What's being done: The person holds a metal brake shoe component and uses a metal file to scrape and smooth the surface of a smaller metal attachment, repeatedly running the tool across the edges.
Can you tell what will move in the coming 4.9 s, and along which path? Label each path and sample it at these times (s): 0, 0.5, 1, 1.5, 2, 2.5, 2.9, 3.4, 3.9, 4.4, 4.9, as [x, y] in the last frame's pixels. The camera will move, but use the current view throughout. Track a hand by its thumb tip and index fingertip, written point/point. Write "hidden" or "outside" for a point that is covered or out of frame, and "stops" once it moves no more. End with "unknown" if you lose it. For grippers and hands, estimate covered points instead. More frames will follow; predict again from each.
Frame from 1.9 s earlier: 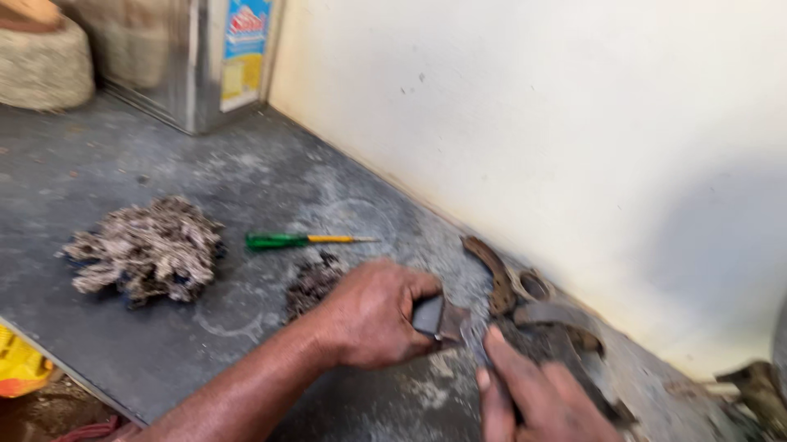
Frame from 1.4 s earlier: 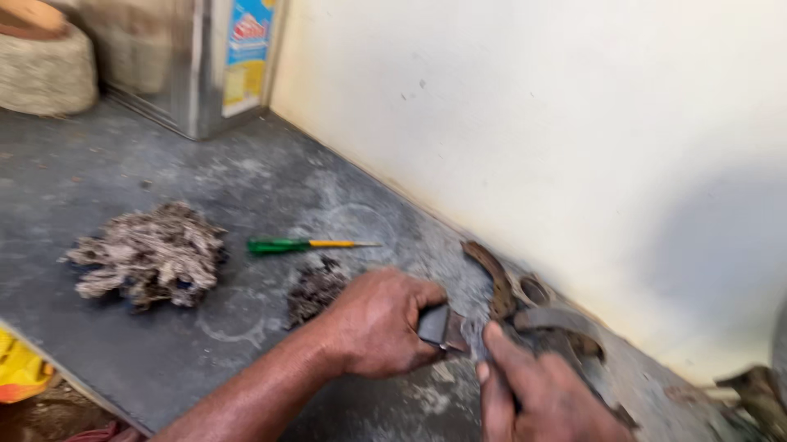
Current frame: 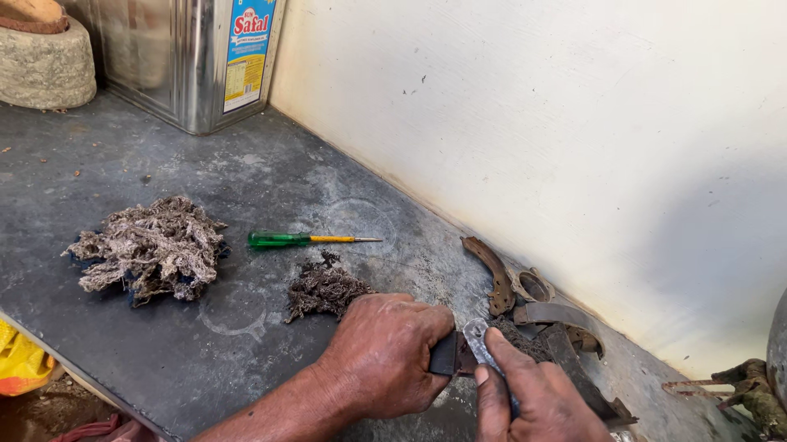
dark curved metal brake shoe: [450, 354] [441, 349] [439, 341] [431, 330] [436, 331] [434, 322] [426, 307] [421, 315] [433, 316] [438, 320] [450, 324]
long flat metal file blade: [486, 354] [475, 344] [473, 347] [466, 341] [469, 348] [463, 363] [491, 371] [594, 346] [500, 295] [458, 309] [465, 293]
left hand: [444, 365]/[427, 348] [447, 353]/[421, 343] [442, 350]/[422, 339] [439, 335]/[414, 335] [433, 338]/[417, 333] [450, 319]/[414, 334] [445, 332]/[420, 321] [444, 332]/[435, 311] [460, 338]/[442, 292] [459, 335]/[456, 314] [472, 346]/[459, 336]
right hand: [487, 376]/[502, 339] [478, 367]/[494, 326] [471, 374]/[475, 320] [476, 368]/[488, 329] [470, 373]/[472, 325] [466, 381]/[477, 342] [485, 393]/[495, 352] [586, 339]/[612, 324] [521, 372]/[538, 323] [485, 375]/[482, 323] [485, 406]/[478, 322]

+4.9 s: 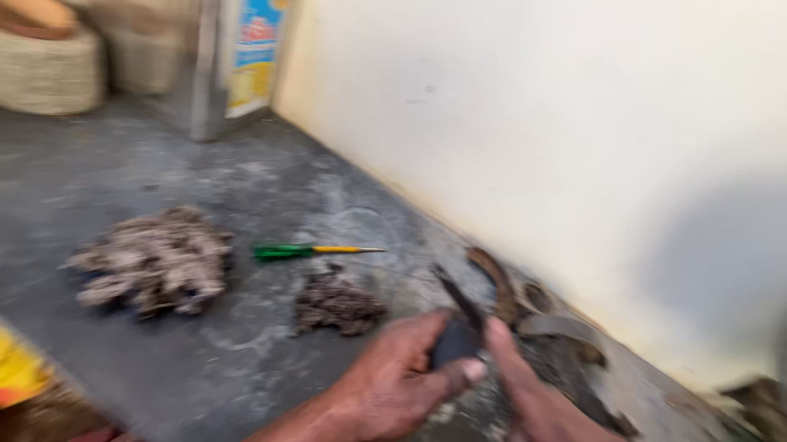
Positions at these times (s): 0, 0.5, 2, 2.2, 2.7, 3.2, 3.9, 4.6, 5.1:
dark curved metal brake shoe: [455, 344] [449, 327] [460, 348] [454, 346] [462, 346] [453, 340] [452, 337] [450, 343] [450, 349]
long flat metal file blade: [466, 307] [458, 310] [479, 315] [474, 316] [477, 283] [467, 307] [489, 303] [466, 299] [460, 309]
left hand: [478, 368]/[464, 355] [468, 338]/[468, 329] [485, 372]/[469, 362] [481, 358]/[481, 344] [483, 375]/[466, 360] [483, 367]/[470, 352] [479, 358]/[473, 332] [474, 367]/[462, 346] [478, 374]/[467, 371]
right hand: [488, 422]/[480, 337] [491, 431]/[490, 336] [495, 414]/[496, 333] [492, 412]/[492, 328] [519, 408]/[521, 321] [488, 409]/[493, 320] [509, 370]/[517, 308] [502, 375]/[500, 310] [496, 379]/[487, 312]

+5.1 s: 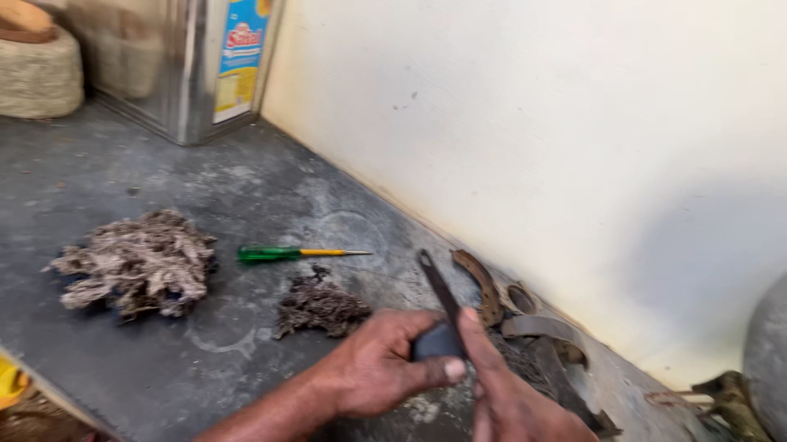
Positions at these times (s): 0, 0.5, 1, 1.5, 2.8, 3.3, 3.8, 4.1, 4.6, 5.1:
dark curved metal brake shoe: [437, 343] [433, 324] [425, 304] [415, 311] [423, 326] [425, 321] [421, 323] [427, 324] [424, 321] [420, 318]
long flat metal file blade: [448, 304] [459, 320] [454, 305] [482, 343] [605, 306] [593, 282] [590, 255] [589, 251] [591, 242] [599, 263]
left hand: [463, 365]/[452, 364] [455, 343]/[453, 334] [453, 322]/[440, 317] [432, 335]/[422, 326] [437, 358]/[432, 337] [437, 355]/[430, 334] [439, 353]/[434, 333] [439, 356]/[429, 332] [438, 353]/[432, 323] [438, 349]/[432, 327]
right hand: [481, 372]/[473, 308] [465, 384]/[468, 316] [454, 380]/[464, 306] [521, 370]/[506, 306] [549, 296]/[557, 294] [514, 292]/[522, 281] [489, 276]/[494, 270] [503, 258]/[508, 250] [503, 266]/[508, 256] [507, 281]/[517, 269]

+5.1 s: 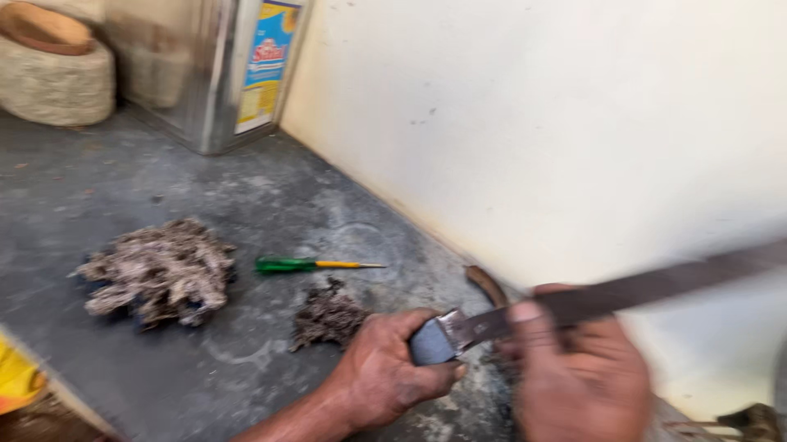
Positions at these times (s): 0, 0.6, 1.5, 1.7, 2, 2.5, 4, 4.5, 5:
dark curved metal brake shoe: [438, 339] [433, 333] [451, 328] [450, 330] [444, 336] [444, 326] [438, 315] [451, 348] [456, 361]
long flat metal file blade: [627, 292] [646, 307] [636, 300] [632, 289] [634, 258] [622, 247] [560, 339] [551, 343] [553, 344]
left hand: [456, 372]/[449, 349] [446, 367]/[443, 352] [470, 355]/[476, 332] [466, 358]/[467, 335] [464, 362]/[461, 339] [466, 353]/[463, 321] [462, 344]/[451, 326] [469, 380]/[463, 324] [475, 398]/[469, 336]
right hand: [529, 306]/[540, 294] [557, 305]/[566, 297] [528, 305]/[535, 294] [522, 310]/[526, 295] [509, 294]/[506, 290] [516, 283]/[518, 277] [471, 367]/[474, 365] stops

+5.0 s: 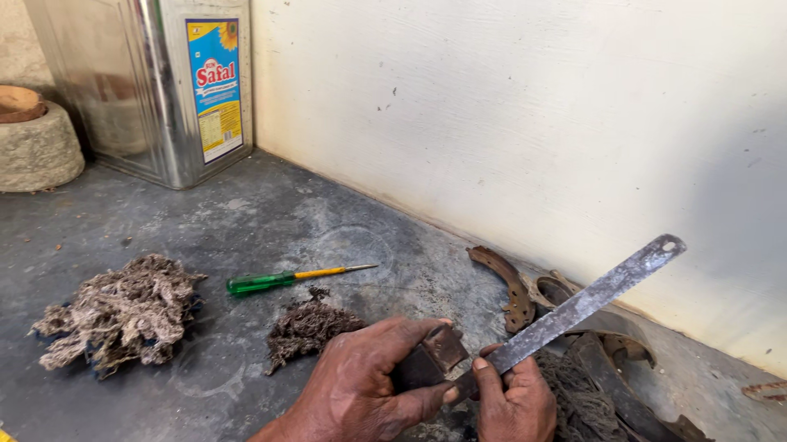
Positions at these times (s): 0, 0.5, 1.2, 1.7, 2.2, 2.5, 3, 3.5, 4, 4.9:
dark curved metal brake shoe: [427, 359] [431, 396] [351, 348] [445, 405] [390, 403] [386, 401] [383, 399] [381, 399] [367, 372] [360, 383]
long flat metal file blade: [568, 314] [571, 303] [567, 303] [566, 306] [566, 307] [567, 306] [564, 306] [566, 307] [571, 307] [572, 354]
left hand: [448, 397]/[441, 326] [441, 436]/[451, 366] [440, 436]/[443, 385] [435, 412]/[421, 365] [381, 361]/[368, 314] [365, 346]/[343, 292] [376, 351]/[349, 301] [364, 350]/[353, 284] [374, 311]/[344, 241] [332, 281]/[336, 291]

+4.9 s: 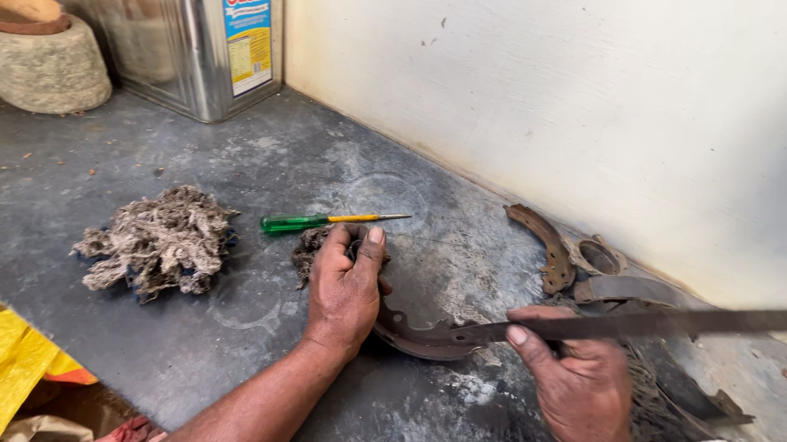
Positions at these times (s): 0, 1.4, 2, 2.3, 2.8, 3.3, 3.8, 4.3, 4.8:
dark curved metal brake shoe: [406, 335] [398, 331] [403, 327] [405, 329] [407, 326] [402, 325] [412, 322] [401, 326] [426, 320]
long flat metal file blade: [633, 325] [597, 368] [637, 360] [627, 353] [630, 363] [608, 360] [636, 351] [613, 367] [623, 361]
left hand: [381, 230]/[381, 242] [368, 233]/[376, 247] [372, 231]/[373, 248] [374, 232]/[372, 253] [374, 230]/[374, 241] [373, 229]/[375, 249] [379, 223]/[377, 238] [372, 235]/[376, 255] [405, 241]/[386, 270]
right hand: [519, 334]/[519, 319] [475, 336]/[477, 321] [517, 327]/[516, 315] [510, 317]/[510, 310] [512, 321]/[521, 312] [485, 323]/[487, 315] [509, 322]/[514, 316] [470, 328]/[475, 317] [505, 327]/[501, 317]

